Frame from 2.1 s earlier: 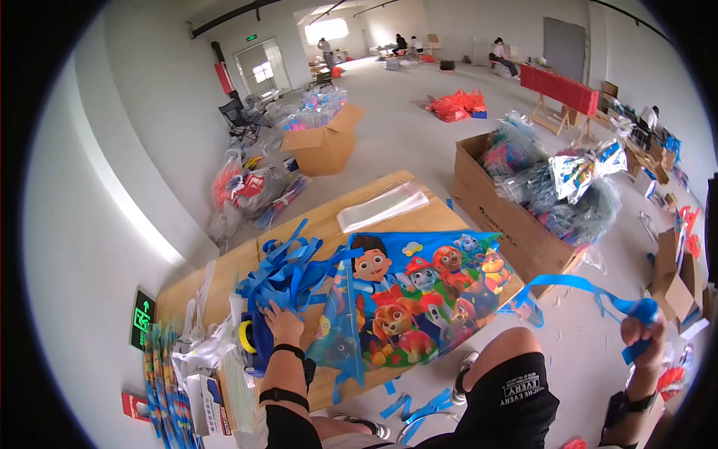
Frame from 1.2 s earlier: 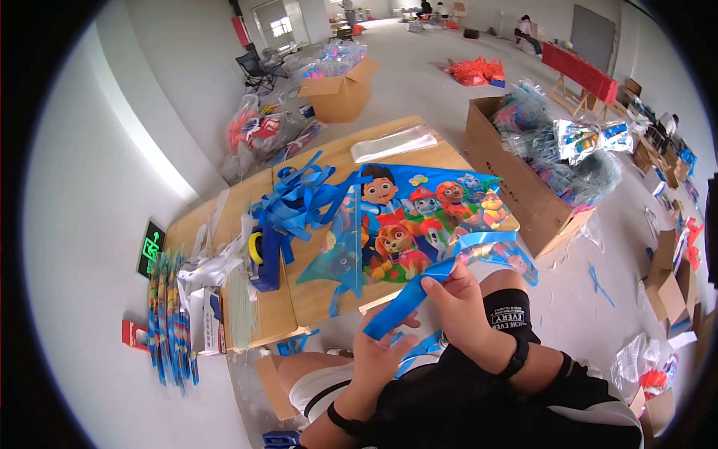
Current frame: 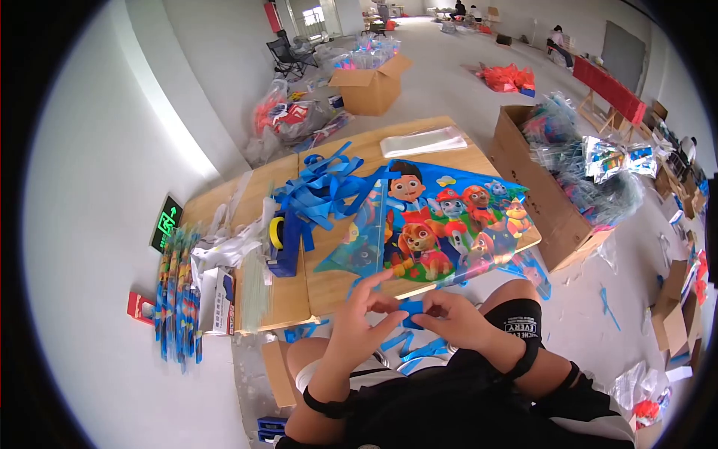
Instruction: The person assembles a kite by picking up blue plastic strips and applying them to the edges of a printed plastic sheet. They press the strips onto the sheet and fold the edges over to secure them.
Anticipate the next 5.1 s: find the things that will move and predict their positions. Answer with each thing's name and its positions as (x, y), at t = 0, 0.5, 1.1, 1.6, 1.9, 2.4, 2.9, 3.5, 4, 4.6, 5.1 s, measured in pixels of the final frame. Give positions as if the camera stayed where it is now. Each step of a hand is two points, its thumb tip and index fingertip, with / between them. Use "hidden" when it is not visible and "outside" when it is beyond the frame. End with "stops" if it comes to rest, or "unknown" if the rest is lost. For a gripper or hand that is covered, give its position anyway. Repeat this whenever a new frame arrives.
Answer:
long blue plastic strip: (412, 313) (466, 311) (465, 308) (456, 306) (461, 309) (447, 305) (451, 319) (453, 306) (432, 323) (439, 317) (438, 312)
left hand: (403, 315)/(390, 276) (262, 260)/(263, 262) (261, 238)/(270, 249) (276, 280)/(271, 282) (287, 267)/(295, 270) (419, 300)/(429, 291) (435, 304)/(427, 284) (400, 306)/(383, 277) (428, 320)/(410, 275) (394, 298)/(423, 303) (399, 300)/(423, 298)
right hand: (415, 321)/(420, 317) (497, 316)/(493, 312) (497, 310)/(494, 307) (496, 306)/(493, 303) (487, 315)/(487, 310) (450, 320)/(446, 311) (453, 330)/(449, 320) (455, 307)/(449, 299) (435, 329)/(437, 328) (441, 318)/(446, 321) (441, 317)/(446, 320)

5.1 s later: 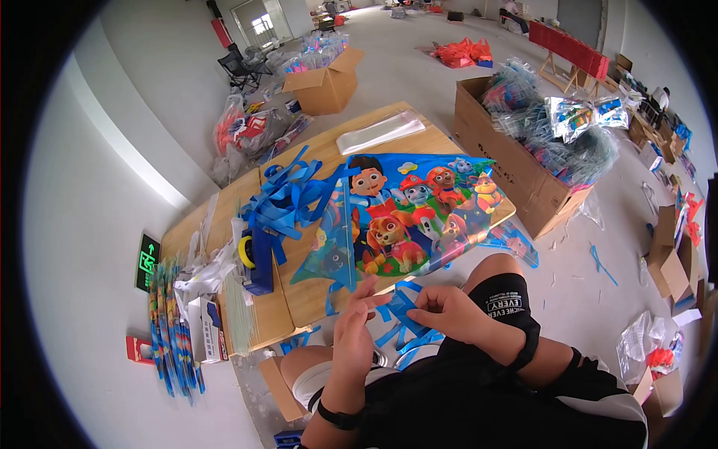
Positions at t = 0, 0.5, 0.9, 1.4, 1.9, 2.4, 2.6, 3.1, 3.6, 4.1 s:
long blue plastic strip: (406, 311) (404, 313) (404, 314) (405, 314) (404, 312) (403, 313) (404, 316) (402, 316) (405, 320) (410, 295)
left hand: (360, 306)/(388, 298) (365, 309)/(387, 303) (361, 309)/(381, 303) (363, 311)/(389, 310) (362, 307)/(387, 302) (367, 308)/(383, 305) (390, 315)/(383, 305) (394, 315)/(379, 299) (386, 307)/(382, 301) (396, 269)/(390, 268)
right hand: (410, 315)/(418, 317) (411, 319)/(415, 320) (410, 320)/(416, 322) (410, 315)/(416, 317) (409, 316)/(416, 319) (408, 318)/(416, 319) (407, 319)/(416, 320) (406, 322)/(413, 323) (408, 323)/(414, 322) (413, 297)/(417, 302)

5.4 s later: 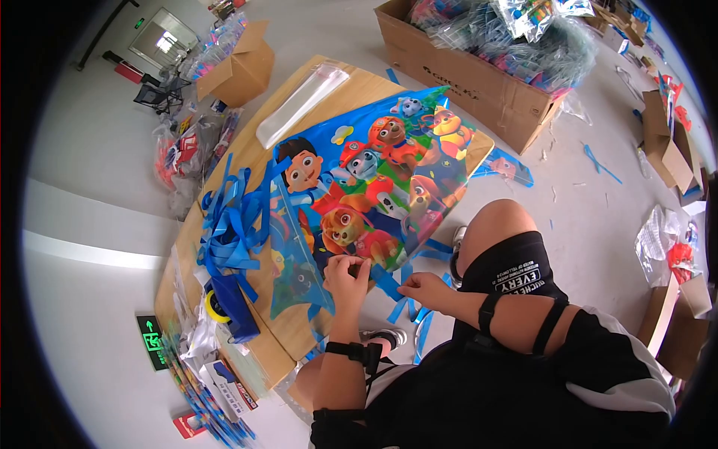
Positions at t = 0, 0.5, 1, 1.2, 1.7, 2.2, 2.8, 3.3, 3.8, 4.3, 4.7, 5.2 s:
long blue plastic strip: (388, 284) (388, 284) (389, 284) (388, 283) (381, 280) (418, 265) stops
long blue plastic strip: hidden hidden hidden hidden hidden hidden hidden hidden (242, 235) (246, 243) (244, 244) (253, 247)
right hand: (398, 291)/(404, 293) (397, 291)/(404, 291) (398, 289)/(404, 291) (398, 291)/(405, 291) (412, 285)/(411, 274) (439, 236)/(432, 234) (484, 228)/(479, 232) (482, 204)/(483, 216) (483, 201)/(482, 212) (482, 210)/(481, 219) (485, 211)/(485, 221) (487, 213)/(484, 222)

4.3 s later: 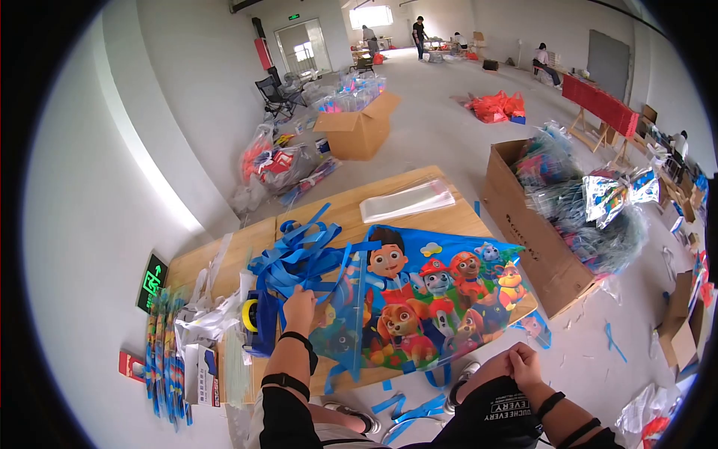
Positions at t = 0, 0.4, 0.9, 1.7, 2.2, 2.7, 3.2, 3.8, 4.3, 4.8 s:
long blue plastic strip: (314, 286) (311, 285) (319, 293) (315, 277) (352, 384) (361, 404) (390, 419) (386, 427) (393, 425) (391, 434)
left hand: (315, 300)/(311, 298) (311, 307)/(309, 302) (312, 306)/(308, 303) (320, 286)/(315, 284) (420, 404)/(415, 399) (375, 420)/(375, 413) (393, 437)/(383, 431) (386, 434)/(378, 433) (383, 434)/(382, 431) (371, 438)/(376, 432)
right hand: (510, 352)/(507, 358) (513, 353)/(509, 360) (514, 355)/(508, 361) (504, 353)/(500, 360) (430, 377)/(422, 378) (399, 437)/(401, 429) (402, 436)/(408, 429) (398, 439)/(401, 425) (405, 430)/(407, 421) (407, 437)/(414, 435)

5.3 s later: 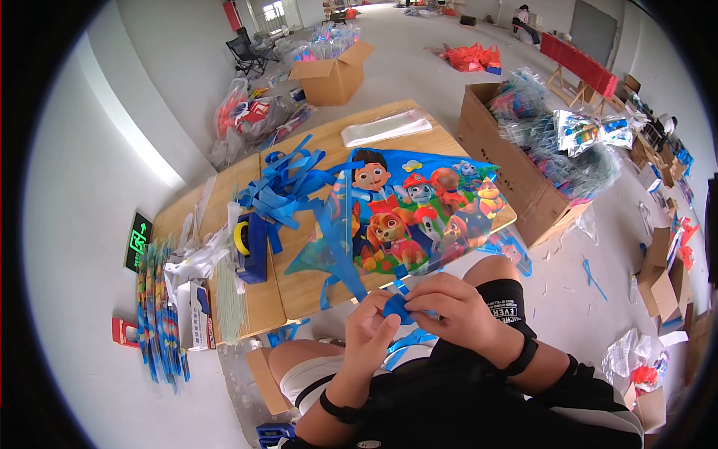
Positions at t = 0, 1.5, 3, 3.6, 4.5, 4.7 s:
long blue plastic strip: (395, 308) (389, 312) (396, 313) (401, 312) (393, 254) (390, 260)
left hand: (396, 317)/(399, 309) (408, 320)/(390, 322) (388, 313)/(400, 317) (400, 317)/(407, 311) (221, 149)/(221, 143) (301, 222)/(290, 204)
right hand: (413, 317)/(414, 304) (413, 326)/(405, 309) (411, 329)/(407, 311) (416, 314)/(420, 304) (528, 264)/(529, 266) (516, 265)/(518, 265)

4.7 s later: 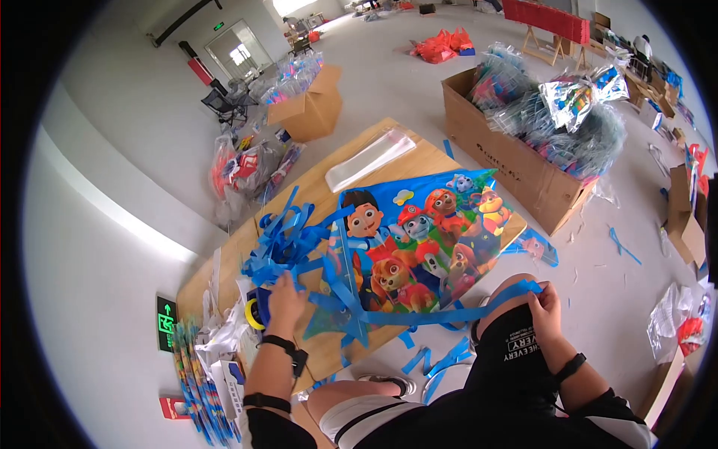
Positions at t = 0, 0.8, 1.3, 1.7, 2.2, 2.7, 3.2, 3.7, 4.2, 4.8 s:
long blue plastic strip: (393, 319) (406, 314) (390, 312) (422, 324) (402, 355) (383, 382) (417, 378) (476, 434) (469, 354) (457, 340)
left hand: (302, 292)/(287, 276) (315, 250)/(310, 250) (240, 248)/(235, 247) (411, 340)/(409, 317) (426, 375)/(406, 350) (397, 387)/(392, 384) (442, 401)/(436, 373) (415, 394)/(416, 380) (254, 360)/(257, 356) (248, 328)/(263, 333)
right hand: (530, 292)/(532, 292) (523, 288)/(527, 286) (521, 285)/(522, 285) (469, 336)/(472, 327) (426, 357)/(429, 351) (401, 404)/(391, 380) (428, 387)/(433, 381) (550, 314)/(554, 311) (479, 336)/(481, 334) (485, 339)/(485, 336)

